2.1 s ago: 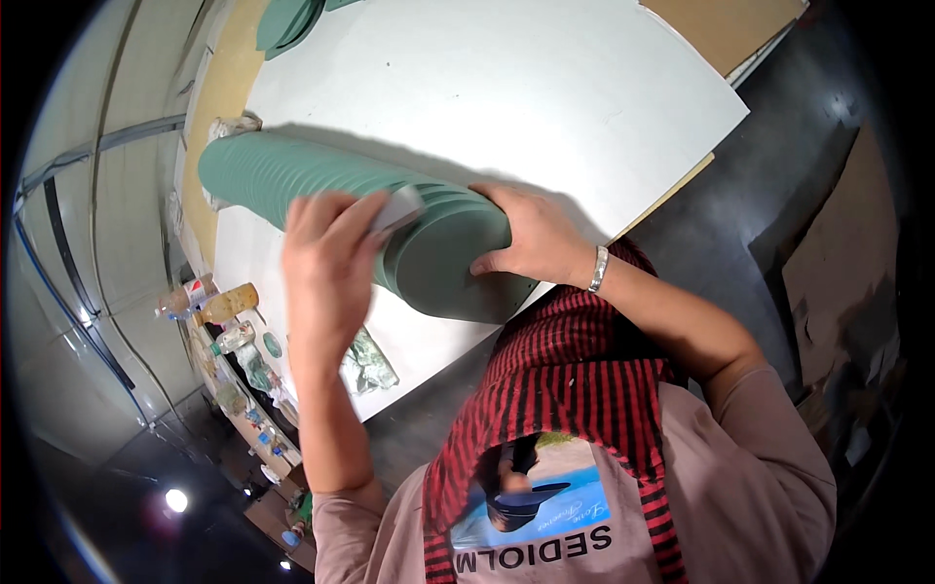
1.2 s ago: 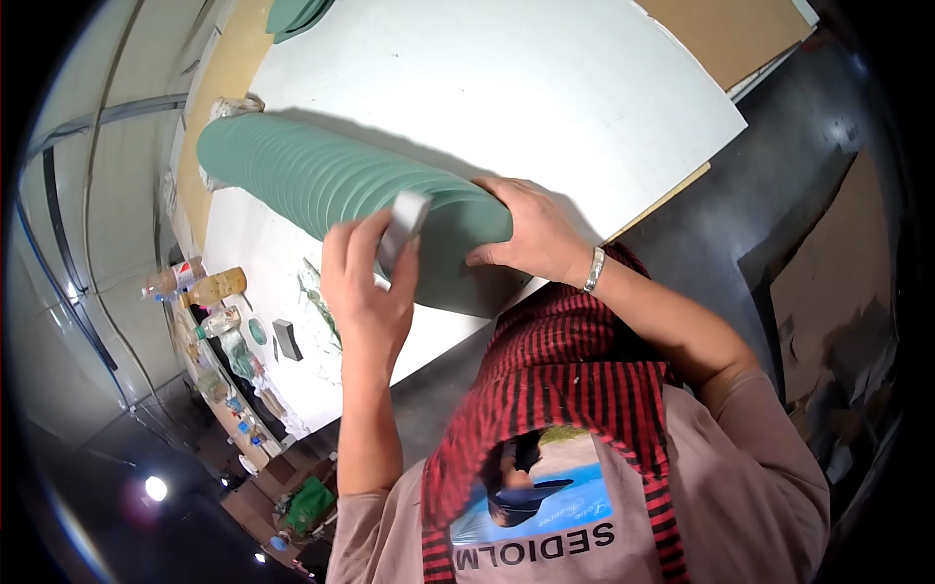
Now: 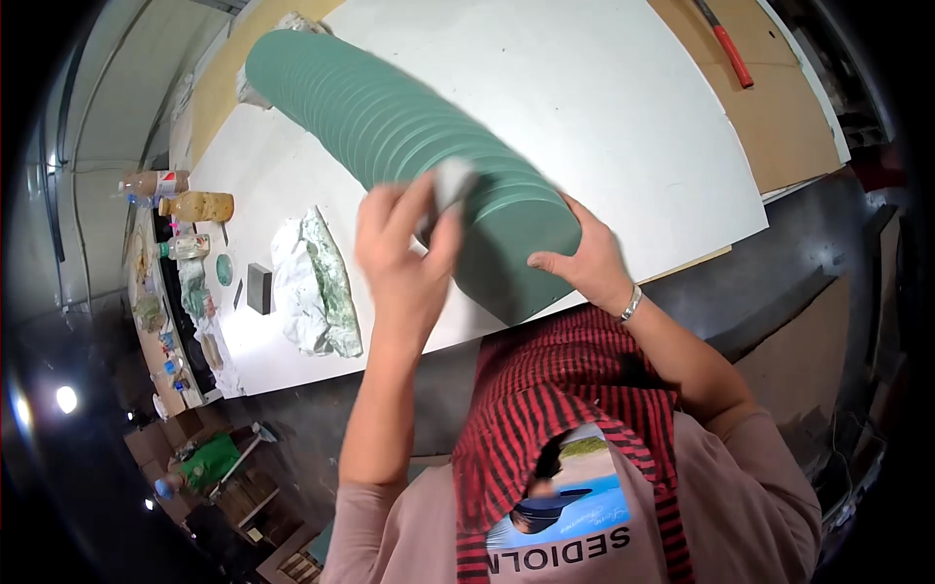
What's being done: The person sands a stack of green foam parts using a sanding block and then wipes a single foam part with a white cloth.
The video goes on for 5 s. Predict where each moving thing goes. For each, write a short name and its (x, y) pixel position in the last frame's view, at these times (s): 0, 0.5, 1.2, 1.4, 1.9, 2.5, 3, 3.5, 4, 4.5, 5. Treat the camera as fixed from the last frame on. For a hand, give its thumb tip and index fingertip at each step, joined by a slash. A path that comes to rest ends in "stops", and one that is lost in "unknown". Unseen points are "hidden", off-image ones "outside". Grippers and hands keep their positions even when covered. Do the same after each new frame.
grey sanding block: (450, 187) (502, 155) (485, 143) (398, 172) (367, 216) (452, 114) (401, 144) (385, 202) (446, 270) (425, 248) (459, 192)
left hand: (445, 214)/(435, 178) (489, 178)/(490, 147) (468, 162)/(471, 128) (402, 184)/(395, 157) (375, 224)/(360, 216) (436, 133)/(424, 108) (409, 158)/(390, 145) (391, 208)/(383, 210) (444, 269)/(440, 273) (437, 255)/(413, 247) (453, 215)/(437, 189)
right hand: (530, 258)/(554, 190) (519, 262)/(545, 192) (519, 268)/(548, 193) (520, 266)/(548, 192) (521, 264)/(547, 188) (523, 270)/(552, 196) (525, 270)/(554, 197) (534, 270)/(554, 200) (541, 256)/(551, 194) (554, 247)/(564, 209) (547, 249)/(550, 202)

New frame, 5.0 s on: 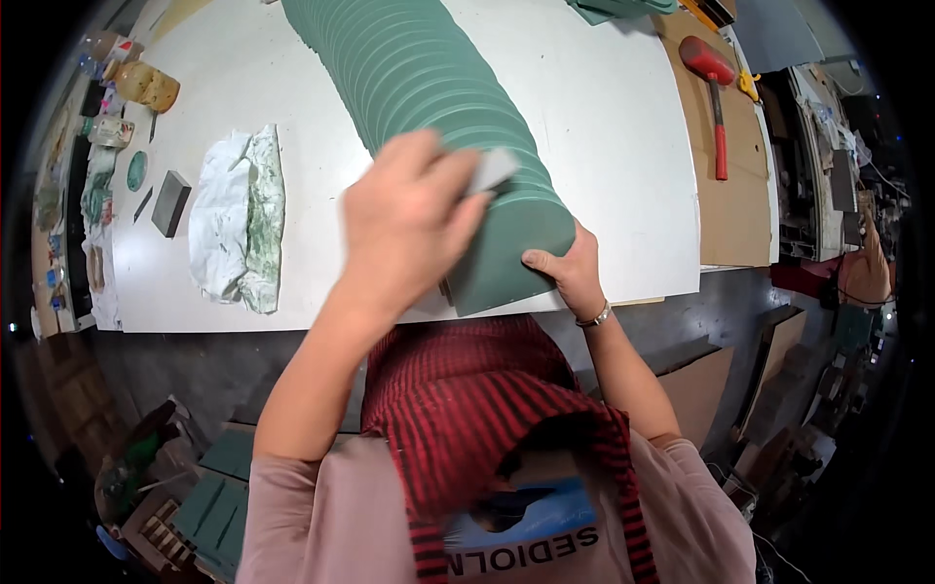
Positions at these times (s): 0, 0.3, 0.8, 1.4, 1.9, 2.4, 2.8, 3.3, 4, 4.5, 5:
grey sanding block: (491, 171) (391, 207) (393, 222) (400, 266) (398, 238) (441, 284) (440, 283) (403, 240) (417, 273) (425, 276) (474, 297)
left hand: (470, 190)/(471, 158) (397, 224)/(395, 189) (401, 238)/(386, 211) (404, 274)/(395, 252) (404, 256)/(392, 237) (438, 301)/(437, 272) (440, 299)/(436, 272) (407, 257)/(395, 240) (417, 290)/(403, 276) (426, 286)/(413, 271) (493, 274)/(463, 255)
right hand: (520, 253)/(531, 210) (518, 253)/(530, 206) (518, 252)/(531, 206) (523, 251)/(534, 214) (525, 249)/(542, 216) (531, 248)/(545, 216) stops

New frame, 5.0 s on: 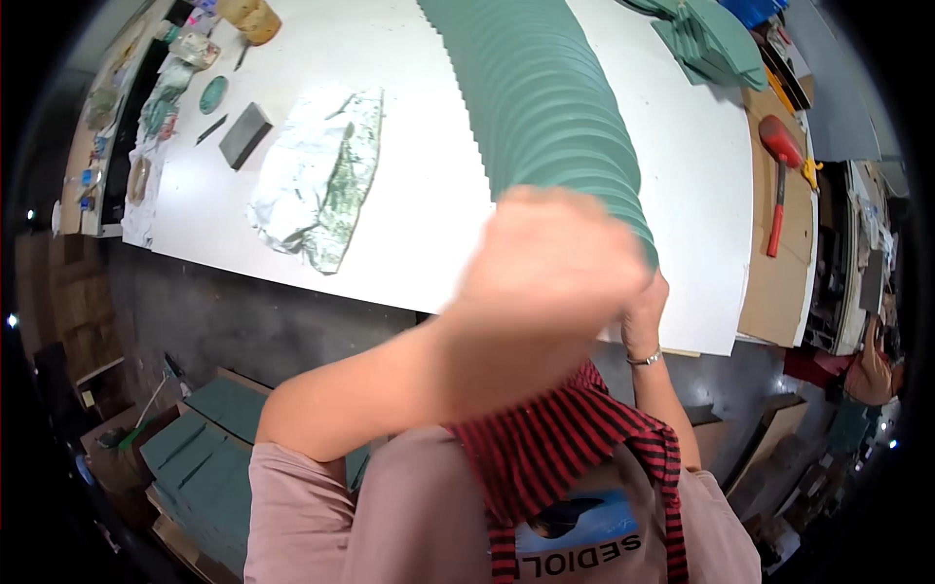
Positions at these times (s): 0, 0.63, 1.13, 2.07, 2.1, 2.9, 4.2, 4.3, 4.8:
grey sanding block: (561, 308) (690, 380) (605, 85) (549, 94) (551, 100) (608, 119) (472, 203) (462, 164) (500, 88)
left hand: (607, 290)/(593, 265) (680, 443)/(700, 384) (577, 102)/(585, 76) (526, 116)/(517, 92) (545, 118)/(538, 92) (582, 127)/(603, 100) (477, 201)/(464, 190) (466, 173)/(453, 167) (509, 104)/(485, 108)
right hand: (609, 280)/(623, 255) (609, 277)/(626, 254) (596, 285)/(612, 260) (586, 285)/(604, 257) (586, 285)/(604, 257) (585, 283)/(606, 253) (600, 284)/(619, 247) (597, 286)/(618, 247) (598, 290)/(612, 249)

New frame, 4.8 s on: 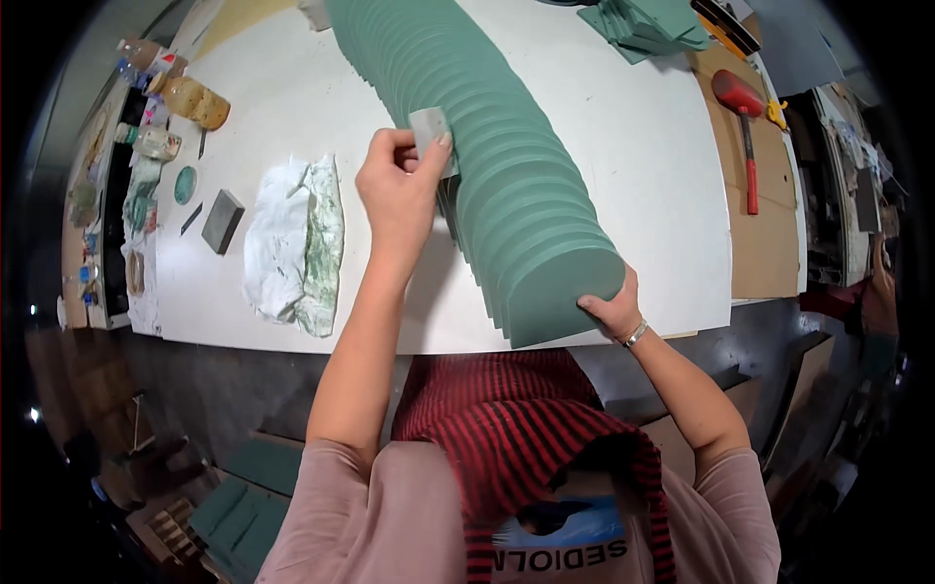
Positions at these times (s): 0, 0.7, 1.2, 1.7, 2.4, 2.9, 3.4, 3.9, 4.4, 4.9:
grey sanding block: (431, 137) (424, 156) (498, 114) (456, 118) (437, 85) (507, 63) (474, 67) (399, 126) (394, 145) (443, 78)
left hand: (442, 151)/(423, 160) (433, 167)/(422, 153) (488, 124)/(483, 102) (453, 130)/(445, 112) (440, 97)/(427, 83) (481, 67)/(490, 43) (455, 81)/(466, 57) (394, 138)/(392, 117) (403, 155)/(389, 146) (438, 92)/(430, 71)

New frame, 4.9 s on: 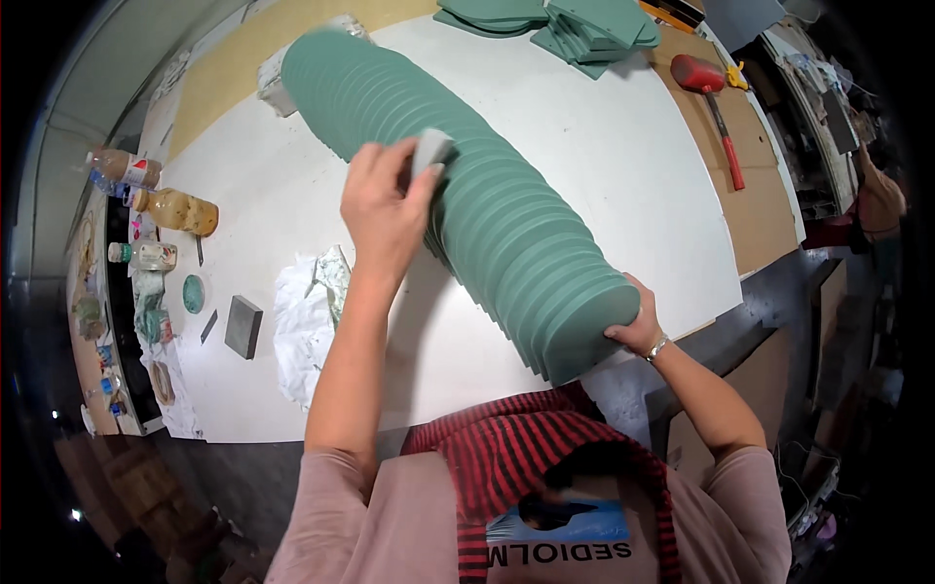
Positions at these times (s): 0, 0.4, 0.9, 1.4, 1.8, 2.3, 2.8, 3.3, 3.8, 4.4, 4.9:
grey sanding block: (431, 152) (454, 156) (407, 204) (390, 228) (387, 204) (410, 155) (397, 104) (454, 86) (397, 103) (407, 100) (412, 111)
left hand: (430, 167)/(416, 147) (439, 172)/(431, 149) (406, 216)/(395, 199) (396, 226)/(381, 212) (396, 207)/(383, 188) (405, 170)/(396, 149) (395, 118)/(384, 104) (439, 96)/(440, 85) (391, 110)/(397, 90) (396, 112)/(394, 87) (402, 128)/(398, 110)

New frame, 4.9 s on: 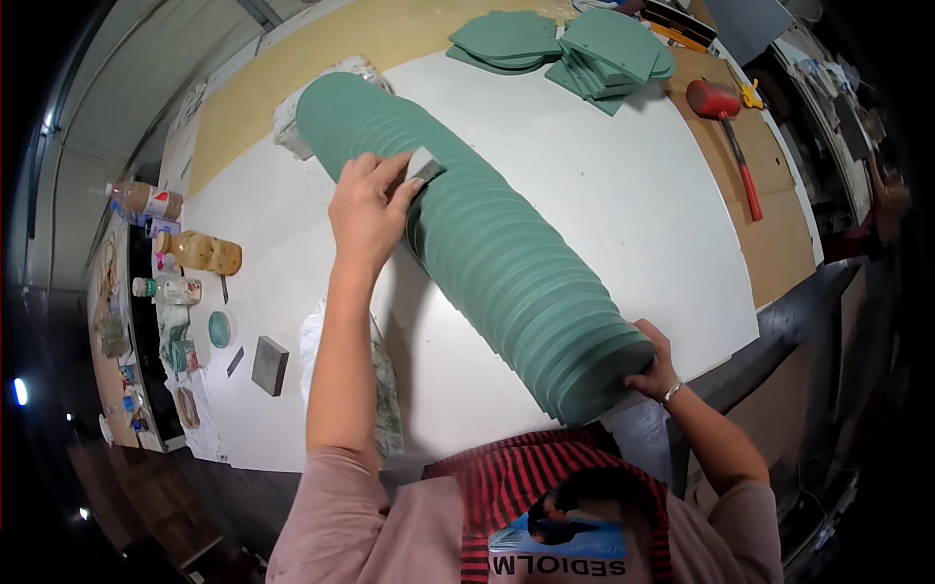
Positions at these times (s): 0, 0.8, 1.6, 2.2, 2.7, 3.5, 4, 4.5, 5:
grey sanding block: (421, 166) (425, 165) (397, 230) (407, 280) (395, 265) (390, 238) (378, 234) (386, 218) (372, 193)
left hand: (412, 185)/(407, 166) (420, 178)/(415, 158) (402, 238)/(389, 234) (412, 274)/(399, 272) (404, 270)/(393, 280) (397, 248)/(387, 239) (383, 250)/(371, 230) (387, 232)/(375, 208) (375, 210)/(363, 190)

